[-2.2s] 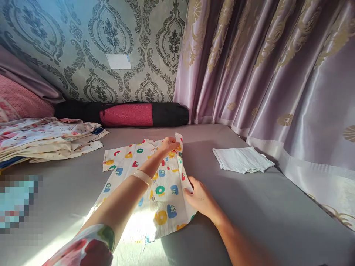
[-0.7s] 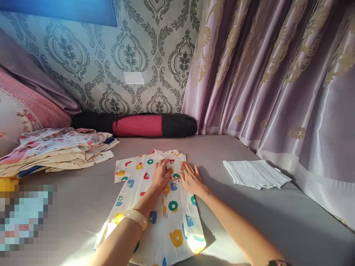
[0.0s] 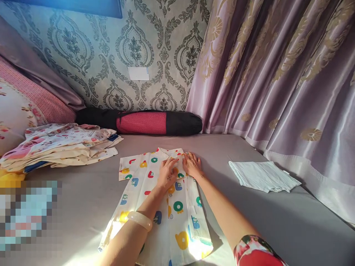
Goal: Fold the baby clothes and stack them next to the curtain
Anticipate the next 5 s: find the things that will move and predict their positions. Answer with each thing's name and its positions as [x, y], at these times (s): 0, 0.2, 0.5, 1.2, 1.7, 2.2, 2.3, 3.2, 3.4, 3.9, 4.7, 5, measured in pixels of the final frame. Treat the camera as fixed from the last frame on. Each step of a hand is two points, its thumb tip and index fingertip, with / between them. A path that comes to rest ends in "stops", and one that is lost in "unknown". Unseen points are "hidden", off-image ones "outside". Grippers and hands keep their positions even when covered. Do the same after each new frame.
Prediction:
left hand: [174, 170]/[179, 161] [177, 173]/[182, 164] [182, 173]/[185, 170] [168, 165]/[169, 156] [167, 165]/[169, 158] [164, 164]/[164, 157] [163, 167]/[163, 160] [146, 201]/[143, 186] [143, 199]/[141, 187] [124, 196]/[123, 195] [121, 199]/[120, 204] [120, 199]/[119, 203]
right hand: [184, 159]/[185, 154] [185, 159]/[185, 154] [189, 158]/[186, 153] [173, 159]/[180, 154] [175, 160]/[179, 154] [174, 165]/[178, 158] [174, 165]/[177, 159] [177, 178]/[179, 169] [170, 169]/[173, 169] [143, 168]/[142, 163] [131, 165]/[133, 167] [115, 174]/[122, 169]

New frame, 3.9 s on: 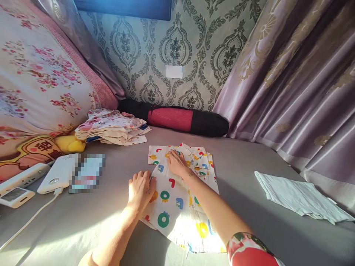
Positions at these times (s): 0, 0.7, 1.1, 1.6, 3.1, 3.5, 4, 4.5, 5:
white baby shirt with colorful letters: [180, 191] [179, 190] [179, 190] [180, 191] [189, 193] stops
left hand: [153, 178]/[151, 177] [150, 180]/[148, 184] [149, 180]/[148, 183] [150, 180]/[149, 184] [172, 191]/[175, 185] [173, 196]/[177, 187] [173, 196]/[177, 187] [172, 193]/[176, 185] [173, 202]/[177, 189]
right hand: [168, 158]/[167, 154] [159, 154]/[159, 155] [146, 158]/[151, 155] [154, 156]/[152, 155] [189, 163]/[189, 162] [189, 161]/[190, 156] [185, 166]/[178, 160] [176, 154]/[175, 151] [171, 154]/[175, 148]

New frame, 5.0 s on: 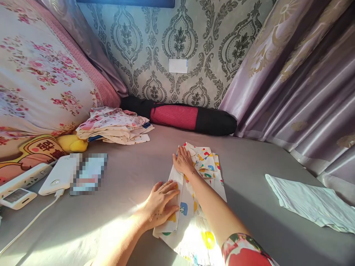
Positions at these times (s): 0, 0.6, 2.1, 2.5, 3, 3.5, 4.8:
left hand: [177, 207]/[181, 193] [177, 202]/[180, 192] [179, 210]/[183, 193] [180, 211]/[183, 194] [179, 210]/[184, 194] [180, 211]/[183, 194] [183, 230]/[187, 204]
right hand: [174, 155]/[179, 148] [173, 160]/[177, 152] [193, 158]/[198, 153] [191, 160]/[196, 154] [186, 159]/[190, 153] [193, 163]/[194, 156] [203, 216]/[205, 195]

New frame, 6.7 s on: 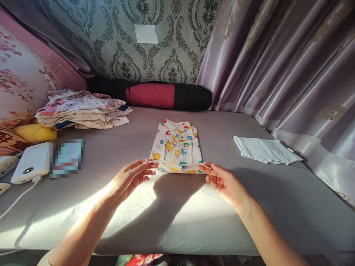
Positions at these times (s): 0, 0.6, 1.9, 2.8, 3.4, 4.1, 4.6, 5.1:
left hand: [151, 162]/[155, 162] [159, 160]/[157, 152] [168, 167]/[169, 154] [162, 165]/[161, 152] [172, 170]/[177, 165] [171, 170]/[172, 173] [168, 168]/[173, 163] [152, 163]/[164, 158]
right hand: [210, 165]/[204, 165] [204, 161]/[199, 157] [179, 171]/[177, 159] [192, 166]/[190, 154] [181, 176]/[176, 161] [178, 177]/[174, 165] [196, 165]/[185, 157] [207, 165]/[192, 157]

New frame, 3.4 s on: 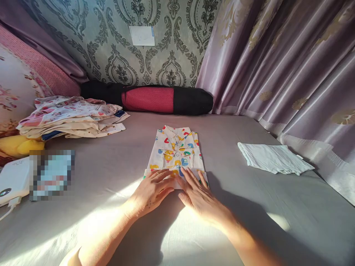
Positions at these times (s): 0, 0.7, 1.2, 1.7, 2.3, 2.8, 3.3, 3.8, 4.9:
white baby shirt with colorful letters: [176, 157] [176, 157] [176, 156] [177, 155] [177, 167] [179, 157] [179, 152] stops
left hand: [171, 187]/[176, 180] [170, 187]/[171, 190] [167, 184]/[172, 177] [149, 177]/[162, 171] [146, 190]/[156, 186] [155, 152]/[152, 158] [158, 141]/[159, 143] [160, 142]/[157, 139] [176, 147]/[176, 140]
right hand: [181, 194]/[176, 175] [178, 196]/[173, 179] [198, 179]/[185, 170] [211, 179]/[193, 169] [217, 195]/[200, 189] [202, 156]/[202, 161] [201, 144]/[199, 148] [201, 145]/[201, 142] [180, 149]/[179, 140]

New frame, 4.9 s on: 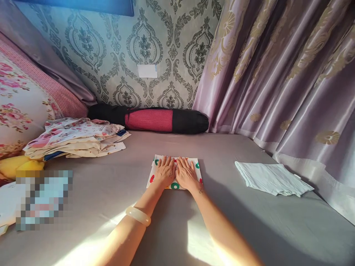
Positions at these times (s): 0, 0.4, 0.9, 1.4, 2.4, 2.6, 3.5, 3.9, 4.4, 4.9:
left hand: [174, 166]/[174, 159] [173, 166]/[173, 159] [171, 166]/[166, 158] [165, 162]/[160, 155] [139, 154]/[143, 153] [139, 155]/[141, 153] [139, 157]/[140, 154] [139, 156]/[139, 154] [137, 155]/[137, 153] [137, 155]/[137, 153]
right hand: [178, 169]/[177, 159] [178, 168]/[178, 159] [181, 167]/[185, 159] [188, 165]/[192, 158] [172, 172]/[175, 162] [170, 170]/[175, 161] [158, 165]/[163, 157] [157, 166]/[162, 157] [152, 164]/[155, 157] [149, 171]/[153, 160]

